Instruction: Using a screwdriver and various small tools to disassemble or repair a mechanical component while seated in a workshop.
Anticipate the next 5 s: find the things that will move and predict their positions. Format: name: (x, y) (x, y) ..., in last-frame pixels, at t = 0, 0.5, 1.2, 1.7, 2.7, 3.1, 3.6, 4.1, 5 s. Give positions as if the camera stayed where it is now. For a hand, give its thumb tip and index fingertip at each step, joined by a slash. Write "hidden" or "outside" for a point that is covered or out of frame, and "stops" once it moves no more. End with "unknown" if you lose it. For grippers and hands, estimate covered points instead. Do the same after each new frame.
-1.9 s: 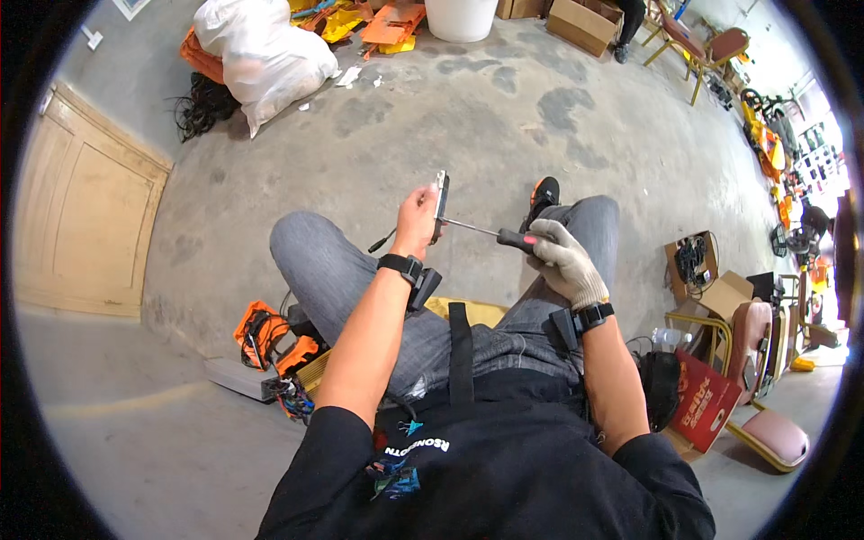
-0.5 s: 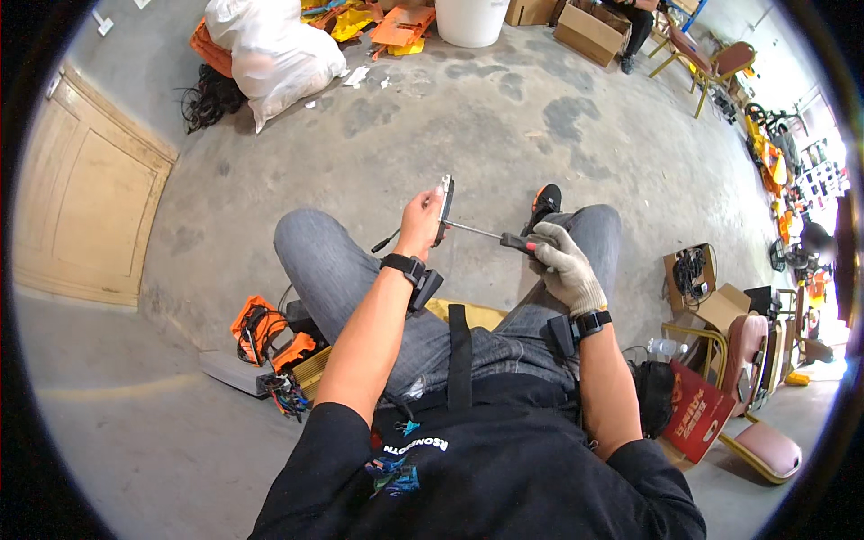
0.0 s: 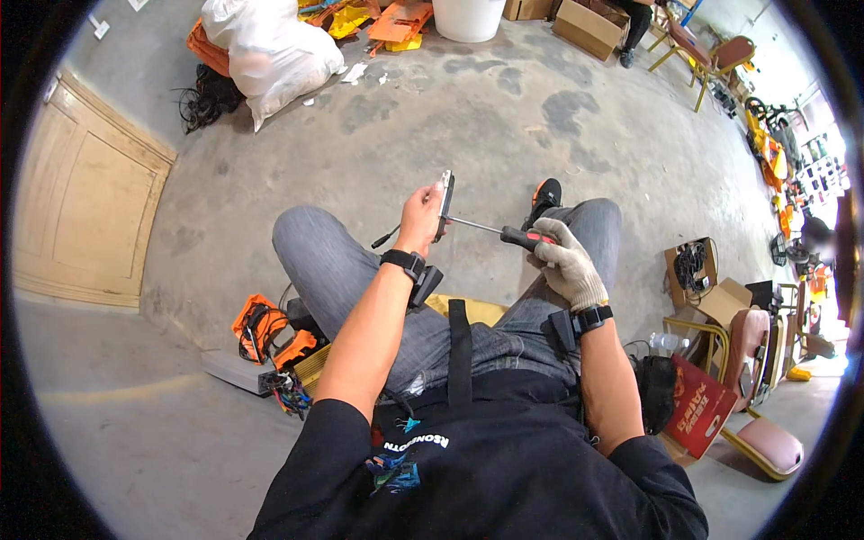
screwdriver with black and red handle: (502, 234) (503, 233) (526, 211) (508, 202) (480, 205) (488, 205) (489, 204) (484, 209) (483, 212)
silver and black mechanical component with cable: (444, 202) (443, 202) (454, 208) (462, 215) (477, 211) (490, 208) (490, 205) (482, 203) (468, 207)
left hand: (438, 182)/(445, 195) (436, 183)/(442, 194) (445, 184)/(454, 199) (460, 188)/(467, 205) (474, 196)/(469, 202) (485, 198)/(480, 202) (485, 197)/(479, 199) (478, 198)/(474, 192) (464, 193)/(467, 196)
right hand: (545, 232)/(535, 225) (546, 239)/(536, 226) (539, 237)/(526, 230) (491, 234)/(493, 225) (477, 228)/(489, 224) (483, 228)/(493, 224) (487, 230)/(498, 225) (483, 232)/(494, 226) (479, 236)/(490, 228)

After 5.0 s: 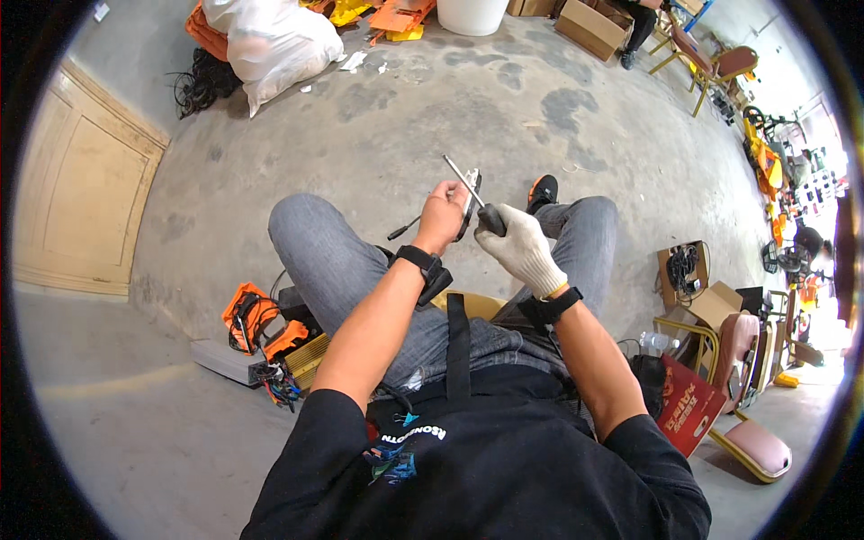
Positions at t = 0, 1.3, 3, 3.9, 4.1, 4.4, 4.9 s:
screwdriver with black and red handle: (483, 207) (501, 195) (517, 222) (523, 223) (523, 222) (525, 222) (550, 210)
silver and black mechanical component with cable: (467, 201) (472, 200) (453, 191) (462, 189) (465, 187) (470, 185) (504, 190)
left hand: (464, 187)/(467, 191) (467, 179)/(469, 189) (445, 166)/(453, 186) (458, 166)/(459, 179) (458, 164)/(460, 177) (461, 167)/(462, 180) (500, 191)/(483, 182)
right hand: (479, 231)/(490, 223) (487, 218)/(489, 208) (555, 230)/(547, 221) (558, 222)/(544, 221) (559, 218)/(544, 219) (562, 221)/(550, 222) (553, 225)/(540, 213)

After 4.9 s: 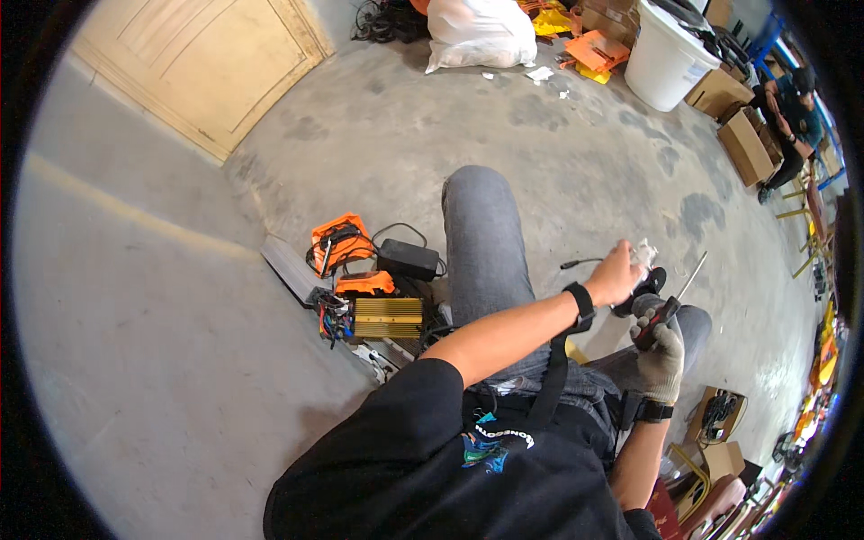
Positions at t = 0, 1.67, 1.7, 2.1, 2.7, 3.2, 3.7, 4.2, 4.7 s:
screwdriver with black and red handle: (672, 302) (689, 298) (689, 296) (685, 298) (687, 294) (688, 297) (685, 291) (669, 296) (656, 290)
silver and black mechanical component with cable: (640, 265) (663, 319) (663, 318) (659, 321) (660, 317) (659, 319) (657, 312) (643, 308) (632, 292)
left hand: (638, 264)/(626, 248) (526, 292)/(548, 300) (520, 282)/(544, 291) (451, 220)/(485, 230) (474, 226)/(495, 230) (499, 239)/(507, 240) (592, 257)/(596, 254) (621, 320)/(627, 295) (619, 301)/(623, 286)
right hand: (669, 316)/(662, 300) (667, 325)/(664, 309) (668, 325)/(665, 309) (664, 321)/(663, 315) (660, 326)/(661, 308) (659, 324)/(661, 314) (658, 319)/(659, 319) (647, 311)/(642, 304) (652, 295)/(638, 288)

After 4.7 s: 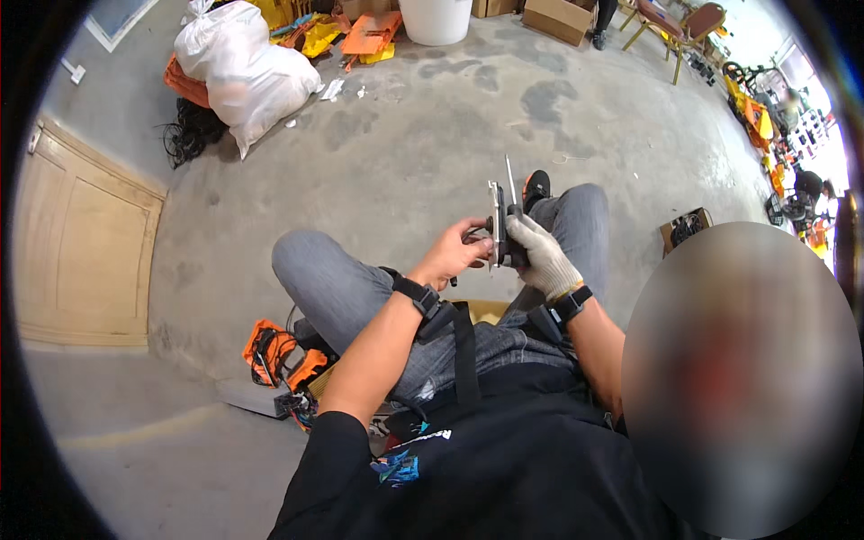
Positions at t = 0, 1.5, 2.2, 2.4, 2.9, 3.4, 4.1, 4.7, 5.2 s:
screwdriver with black and red handle: (514, 208) (507, 211) (480, 216) (493, 220) (494, 212) (496, 204) (504, 205) (500, 209) (506, 205)
silver and black mechanical component with cable: (495, 225) (467, 218) (460, 217) (474, 214) (481, 210) (481, 204) stops
left hand: (490, 242)/(489, 225) (450, 204)/(470, 218) (455, 211)/(454, 210) (473, 210)/(471, 205) (479, 205)/(476, 210) (479, 200)/(471, 199) (488, 211)/(473, 201) (487, 210)/(473, 200) (491, 211)/(479, 197)
right hand: (512, 216)/(497, 219) (501, 225)/(498, 232) (470, 237)/(483, 226) (483, 237)/(495, 231) (482, 233)/(492, 230) (485, 227)/(490, 228) stops

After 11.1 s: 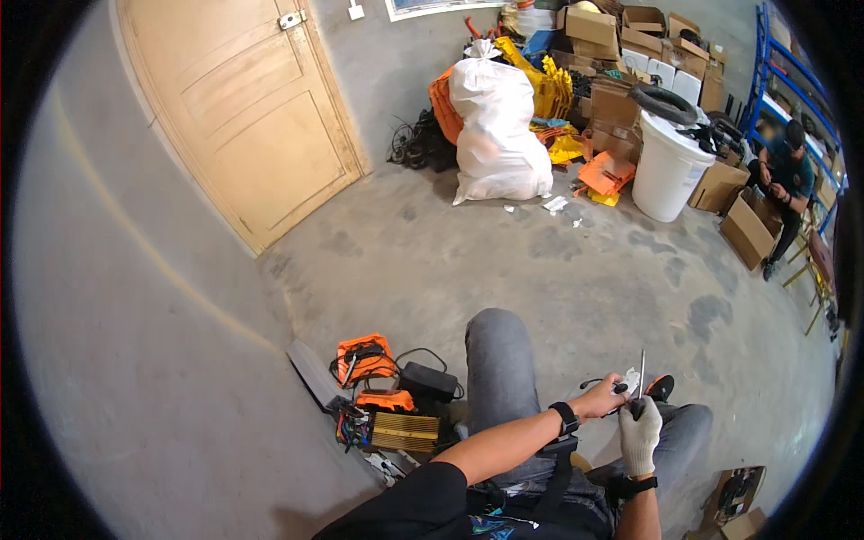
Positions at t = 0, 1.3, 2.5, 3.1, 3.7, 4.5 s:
screwdriver with black and red handle: (639, 398) (617, 399) (636, 401) (640, 410) (640, 403) (642, 402)
silver and black mechanical component with cable: (625, 387) (601, 388) (625, 388) (623, 411) (621, 390) (622, 389)
left hand: (628, 398)/(623, 384) (602, 395)/(602, 384) (626, 396)/(622, 384) (623, 407)/(624, 407) (624, 393)/(622, 383) (623, 389)/(622, 382)
right hand: (627, 407)/(633, 408) (609, 409)/(618, 405) (623, 409)/(630, 411) stops

